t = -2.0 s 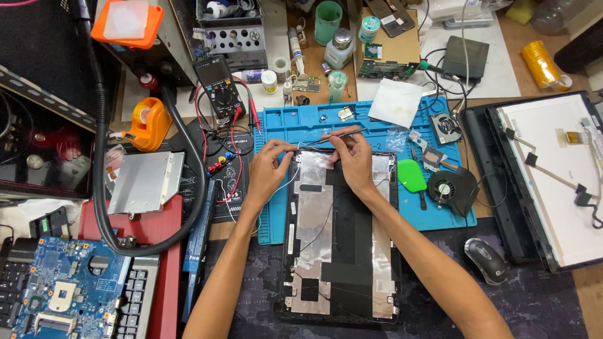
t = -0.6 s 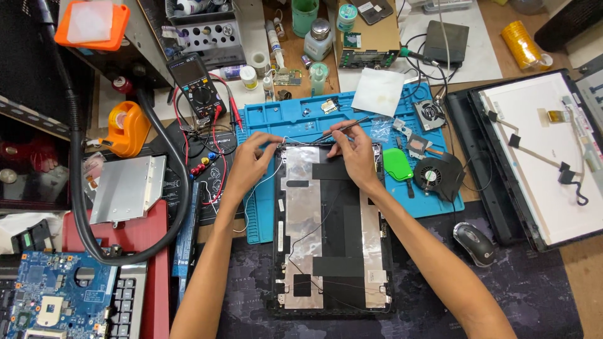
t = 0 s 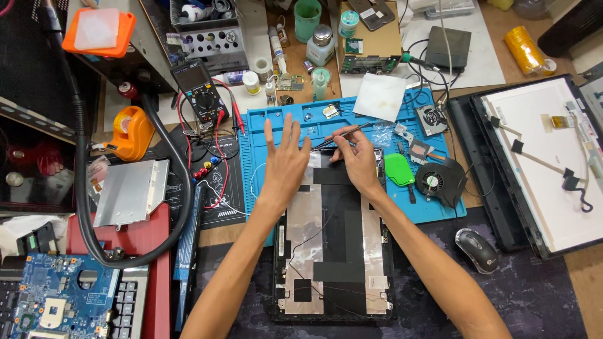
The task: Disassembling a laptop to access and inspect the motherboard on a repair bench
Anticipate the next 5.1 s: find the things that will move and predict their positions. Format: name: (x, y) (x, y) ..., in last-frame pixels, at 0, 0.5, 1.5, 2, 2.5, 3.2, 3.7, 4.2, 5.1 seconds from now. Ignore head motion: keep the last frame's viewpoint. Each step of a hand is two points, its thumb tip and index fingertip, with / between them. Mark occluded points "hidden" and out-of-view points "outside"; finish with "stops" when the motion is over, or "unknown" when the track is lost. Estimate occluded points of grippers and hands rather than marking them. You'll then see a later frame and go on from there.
white antenna wire: (253, 186) (253, 186) (241, 202) stops
left hand: (298, 154)/(307, 143) (320, 169)/(340, 156) (309, 150)/(307, 148) (304, 153)/(307, 150) (301, 156)/(308, 150) (302, 154)/(307, 151) (308, 152)/(307, 153) (307, 155)/(307, 152) (301, 161)/(309, 150)

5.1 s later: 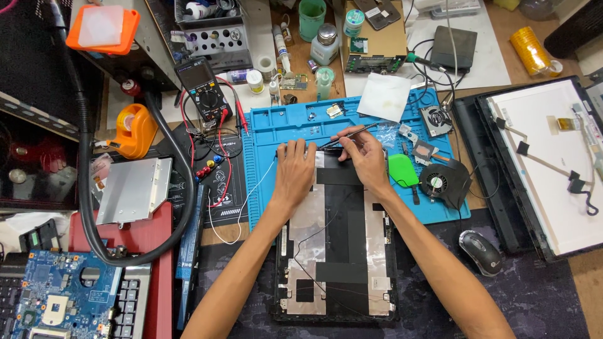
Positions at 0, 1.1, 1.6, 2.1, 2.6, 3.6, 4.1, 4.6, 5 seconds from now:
metal tweezers: (349, 136) (348, 135) (350, 135) (348, 136) (348, 136) (374, 132) (380, 137) (371, 136) (371, 138)
left hand: (304, 160)/(312, 150) (305, 163)/(313, 148) (304, 163)/(314, 146) (302, 161)/(315, 146) (303, 153)/(315, 148) (309, 155)/(316, 149) (308, 157)/(317, 149) (316, 153)/(325, 149) (319, 155)/(326, 147)
right hand: (342, 136)/(337, 133) (342, 136)/(338, 134) (343, 135)/(339, 133) (342, 136)/(338, 133) (342, 138)/(336, 135) (371, 132)/(370, 127) (374, 133)/(374, 129) (362, 140)/(362, 132) (361, 142)/(360, 135)

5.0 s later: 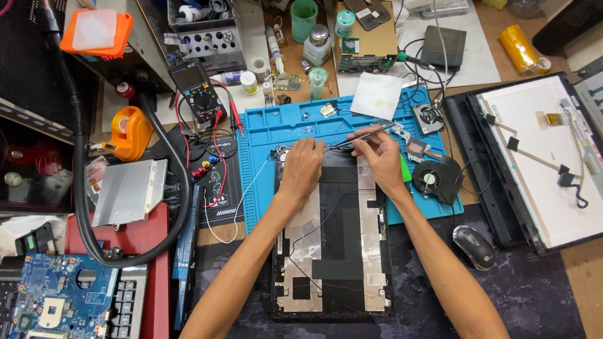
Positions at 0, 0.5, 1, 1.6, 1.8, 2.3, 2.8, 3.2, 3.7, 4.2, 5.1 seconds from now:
black laptop lid with foil lining: (333, 231) (333, 231) (333, 231) (333, 231) (333, 231) (333, 231) (333, 231) (333, 231) (333, 231) (332, 232) (325, 241)
metal tweezers: (364, 136) (362, 137) (366, 136) (365, 136) (364, 137) (364, 138) (364, 139) (363, 138) (364, 138) (364, 137) (334, 133)
white antenna wire: (240, 200) (241, 200) (240, 201) (240, 201) (241, 200) (240, 200) (240, 200) (240, 200) (240, 199) (240, 199) (221, 192)
left hand: (314, 154)/(320, 146) (316, 154)/(322, 145) (317, 154)/(323, 144) (317, 155)/(323, 144) (317, 155)/(323, 143) (320, 153)/(324, 143) (321, 153)/(325, 144) (321, 153)/(324, 146) (322, 154)/(324, 145) (316, 151)/(320, 144) (285, 165)/(289, 157)
right hand: (354, 140)/(353, 134) (353, 141)/(353, 135) (356, 138)/(355, 134) (357, 139)/(356, 134) (354, 140)/(354, 135) (352, 142)/(352, 136) (353, 142)/(352, 138) (354, 142)/(354, 138) (355, 142)/(356, 137) (353, 142)/(353, 137) (322, 140)/(320, 135)

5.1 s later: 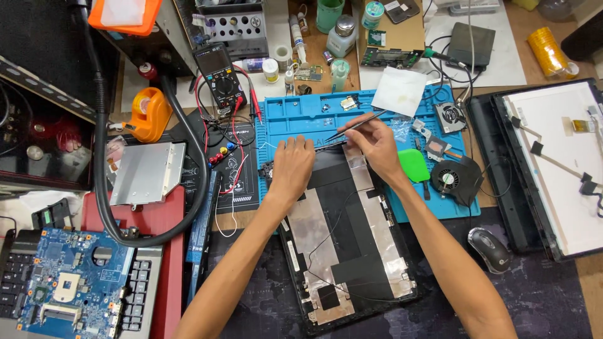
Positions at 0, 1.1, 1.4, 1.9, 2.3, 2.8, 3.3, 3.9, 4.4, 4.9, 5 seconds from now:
metal tweezers: (356, 125) (372, 130) (373, 129) (373, 129) (375, 128) (378, 128) (380, 127) stops
white antenna wire: (237, 179) (258, 145) (256, 146) (255, 147) (255, 146) (257, 146) (281, 137) (282, 126) (296, 115) (325, 133) (293, 130)
left hand: (301, 156)/(306, 148) (329, 149)/(331, 144) (330, 150)/(333, 143) (331, 151)/(334, 141) (332, 147)/(333, 142) (333, 148)/(334, 142) (276, 139)/(278, 140) (274, 127)/(281, 131) (286, 114)/(285, 116) (339, 152)/(333, 137) (301, 146)/(297, 148)
right hand: (344, 132)/(342, 127) (360, 134)/(360, 128) (359, 134)/(360, 129) (361, 134)/(362, 128) (366, 131)/(367, 126) (368, 130)/(369, 127) (370, 128)/(371, 124) (370, 128)/(372, 125) (373, 127)/(375, 122) (380, 123)/(376, 122) (379, 123)/(376, 122)

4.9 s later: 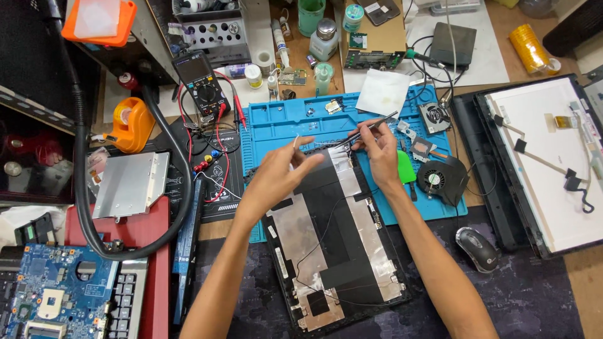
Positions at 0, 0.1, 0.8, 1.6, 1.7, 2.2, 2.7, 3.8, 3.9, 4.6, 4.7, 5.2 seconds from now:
black laptop lid with foil lining: (327, 235) (327, 235) (327, 235) (326, 238) (327, 237) (326, 235) (322, 244) (331, 207) (329, 208) stops
metal tweezers: (367, 129) (368, 129) (368, 129) (369, 129) (373, 127) (380, 175) (374, 199) (329, 135) (326, 136) (299, 152) (299, 155) (280, 156)
white antenna wire: (294, 143) (266, 139) (239, 158) (299, 205) (297, 208) (291, 255) stops
left hand: (321, 158)/(315, 142) (284, 152)/(281, 154) (241, 203)/(240, 194) (323, 212)/(306, 228) (321, 193)/(309, 200) (320, 164)/(311, 151) (313, 167)/(304, 164) (256, 174)/(247, 187) (254, 176)/(244, 189) stops
right hand: (364, 126)/(360, 124) (363, 126)/(360, 125) (363, 126)/(360, 125) (364, 125)/(361, 124) (371, 123)/(366, 123) (381, 175)/(383, 194) (366, 217)/(380, 220) (324, 159)/(336, 154) (321, 159)/(333, 155) (293, 153)/(291, 152) (291, 158)/(286, 151) (291, 164)/(282, 151)

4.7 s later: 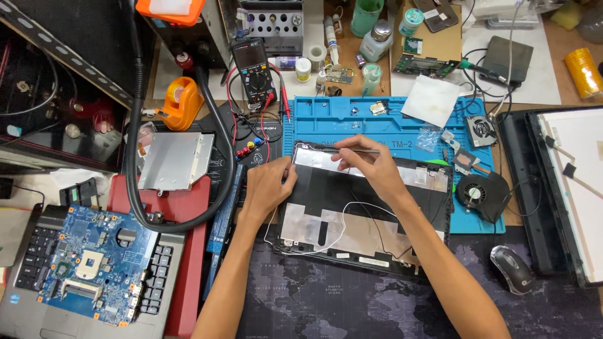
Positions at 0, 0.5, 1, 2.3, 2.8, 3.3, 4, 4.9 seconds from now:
metal tweezers: (349, 151) (324, 150) (318, 157) (315, 156) stops
white antenna wire: (322, 250) (322, 250) (322, 250) (293, 252) stops
left hand: (294, 166)/(287, 178) (293, 166)/(286, 175) (292, 166)/(286, 172) (282, 144)/(298, 139) (281, 146)/(299, 142) (281, 146)/(300, 142) (290, 150)/(302, 143) (294, 147)/(303, 145)
right hand: (341, 153)/(335, 145) (334, 160)/(327, 145) (323, 160)/(319, 155) (322, 162)/(323, 161) (324, 162)/(324, 161) (322, 161)/(320, 159) stops

